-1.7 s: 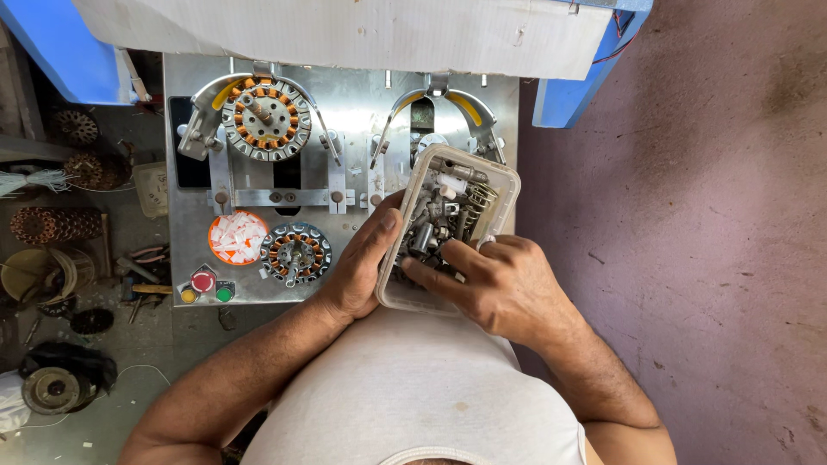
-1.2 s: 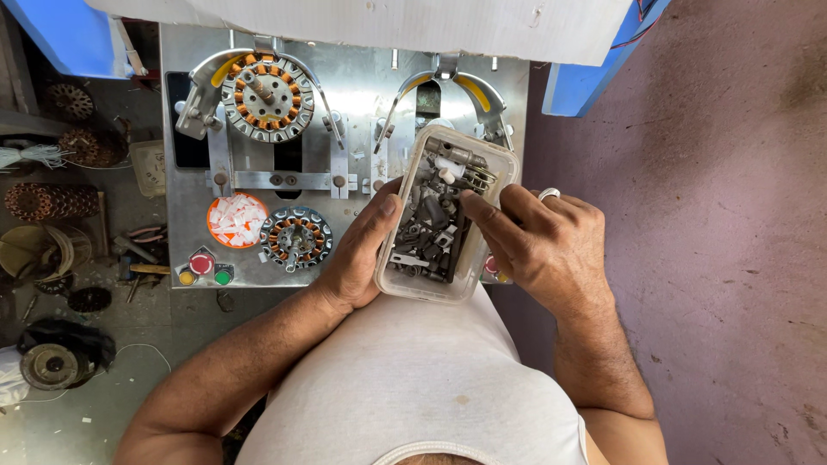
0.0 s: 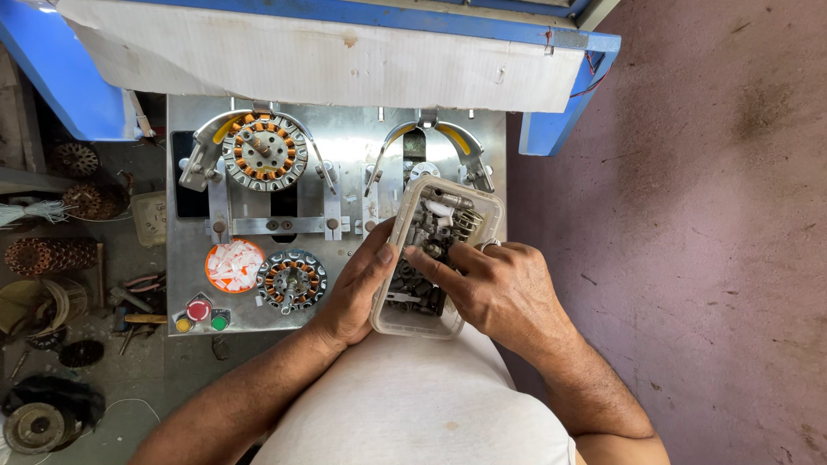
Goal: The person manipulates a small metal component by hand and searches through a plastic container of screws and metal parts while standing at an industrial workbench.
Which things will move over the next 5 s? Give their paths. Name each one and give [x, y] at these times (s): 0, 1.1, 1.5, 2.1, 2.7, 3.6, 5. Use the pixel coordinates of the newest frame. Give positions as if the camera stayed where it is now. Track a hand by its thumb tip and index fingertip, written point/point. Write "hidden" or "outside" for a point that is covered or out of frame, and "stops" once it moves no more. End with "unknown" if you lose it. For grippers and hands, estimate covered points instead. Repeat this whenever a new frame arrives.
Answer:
right hand: [444, 274]/[416, 249] [434, 340]/[433, 254] [478, 330]/[469, 295] [459, 303]/[456, 242] [474, 285]/[461, 268] [457, 266]/[438, 255] [449, 275]/[439, 268]

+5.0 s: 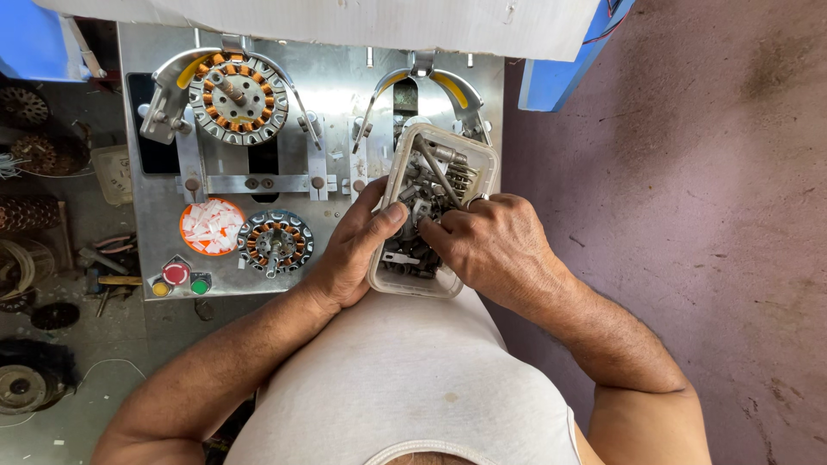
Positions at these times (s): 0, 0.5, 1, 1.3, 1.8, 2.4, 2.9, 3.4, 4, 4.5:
small black screw: hidden hidden hidden hidden [516, 187] [521, 210] [501, 221] stops
right hand: [445, 232]/[434, 225] [449, 233]/[435, 225] [450, 239]/[447, 236] [448, 238]/[458, 233] [530, 184]/[516, 182] [537, 218]/[546, 201] [514, 225]/[514, 206] [512, 225]/[513, 209] stops

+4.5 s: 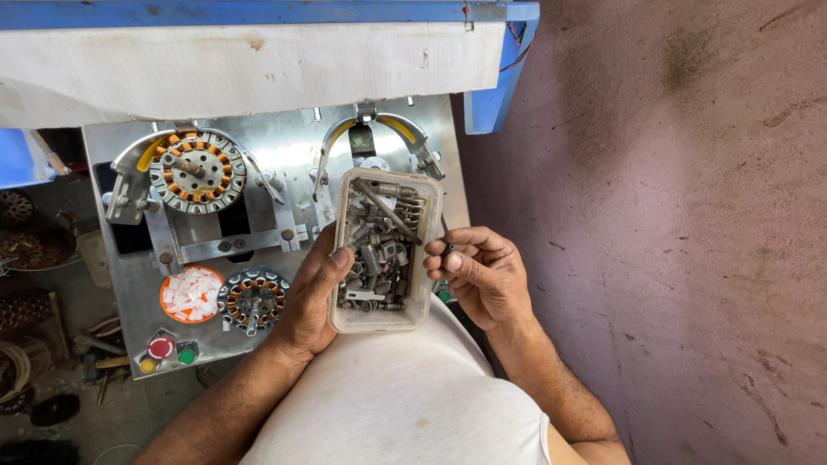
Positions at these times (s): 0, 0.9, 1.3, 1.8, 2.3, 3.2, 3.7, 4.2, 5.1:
clear plastic container of metal parts: [385, 251] [387, 250] [387, 249] [390, 248] [388, 252] [386, 253] [386, 252] [367, 242] [368, 203]
small black screw: [447, 251] [460, 240] hidden hidden hidden hidden hidden hidden hidden
left hand: [345, 255]/[360, 215] [344, 255]/[362, 219] [346, 257]/[363, 220] [351, 258]/[364, 221] [346, 261]/[362, 223] [344, 261]/[362, 222] [347, 262]/[361, 224] [320, 250]/[337, 209] [328, 206]/[341, 191]
right hand: [455, 255]/[453, 236] [472, 243]/[468, 225] [480, 231]/[471, 244] [425, 275]/[417, 259] [401, 276]/[405, 260] [407, 283]/[409, 282] [406, 279]/[420, 287] outside outside

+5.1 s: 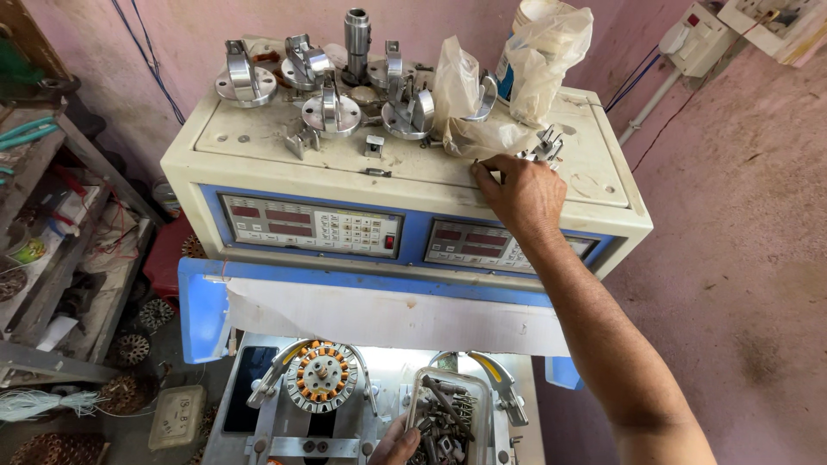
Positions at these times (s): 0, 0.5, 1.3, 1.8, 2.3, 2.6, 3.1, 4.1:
clear plastic container of metal parts: [450, 426] [448, 414] outside outside outside outside outside outside
left hand: [416, 423]/[424, 405] [411, 418]/[422, 402] outside/[459, 456] outside/[445, 464] outside outside outside outside/[448, 452]
right hand: [475, 169]/[488, 169] [511, 339]/[517, 349] outside outside outside outside outside outside

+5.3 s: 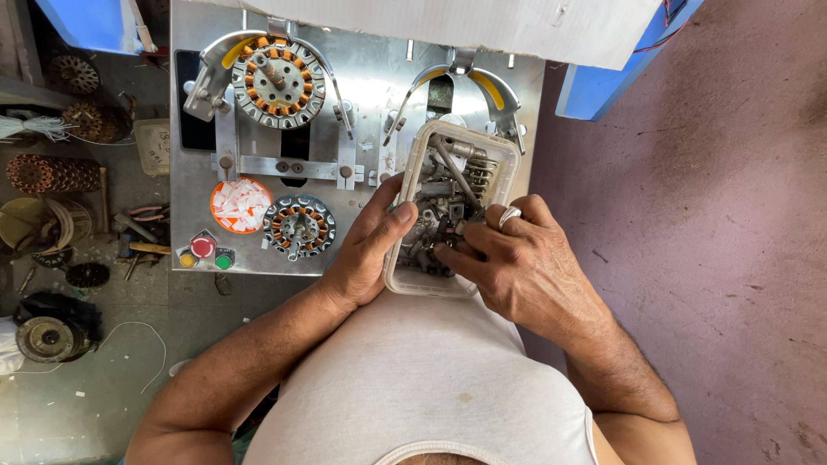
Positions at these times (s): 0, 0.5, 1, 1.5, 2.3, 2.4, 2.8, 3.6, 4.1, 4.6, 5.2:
right hand: [463, 264]/[443, 250] [457, 251]/[436, 232] [454, 241]/[438, 212] [457, 231]/[463, 206] [460, 230]/[476, 200] [446, 250]/[460, 221] [481, 220]/[510, 176] [494, 282]/[497, 232] [462, 299]/[452, 223] [462, 288]/[480, 201] [448, 294]/[458, 209]

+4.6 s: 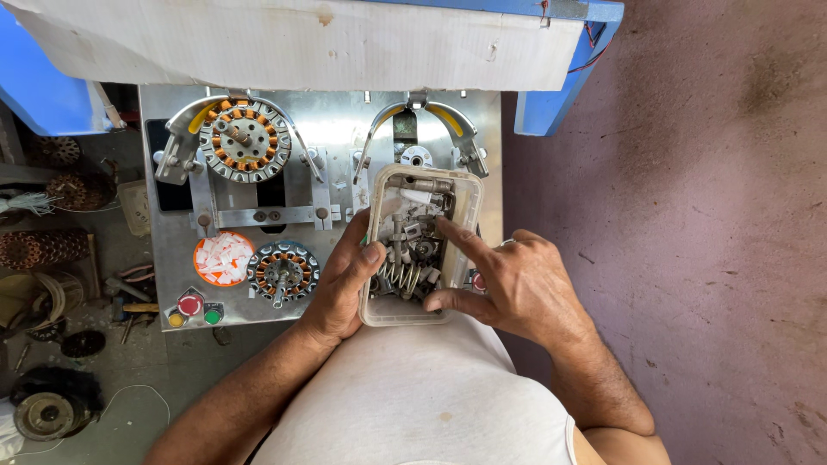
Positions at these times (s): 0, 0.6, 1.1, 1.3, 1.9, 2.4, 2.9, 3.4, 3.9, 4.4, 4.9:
clear plastic container of metal parts: [419, 245] [417, 244] [420, 245] [420, 247] [422, 250] [416, 245] [413, 240] [448, 202] outside outside hidden
left hand: [375, 249]/[391, 205] [372, 245]/[390, 205] [378, 247]/[392, 205] [380, 250]/[394, 207] [378, 251]/[393, 207] [371, 243]/[387, 205] [374, 242]/[385, 202] [347, 213]/[390, 181] [313, 198]/[348, 174] [316, 197]/[344, 176] [429, 248]/[439, 215]
right hand: [433, 312]/[442, 226] [420, 321]/[422, 236] [438, 301]/[465, 207] [420, 292]/[454, 198] [433, 278]/[439, 214] [501, 231]/[504, 234] [436, 286]/[464, 289] [493, 212]/[504, 235] outside outside [641, 180]/[549, 135]

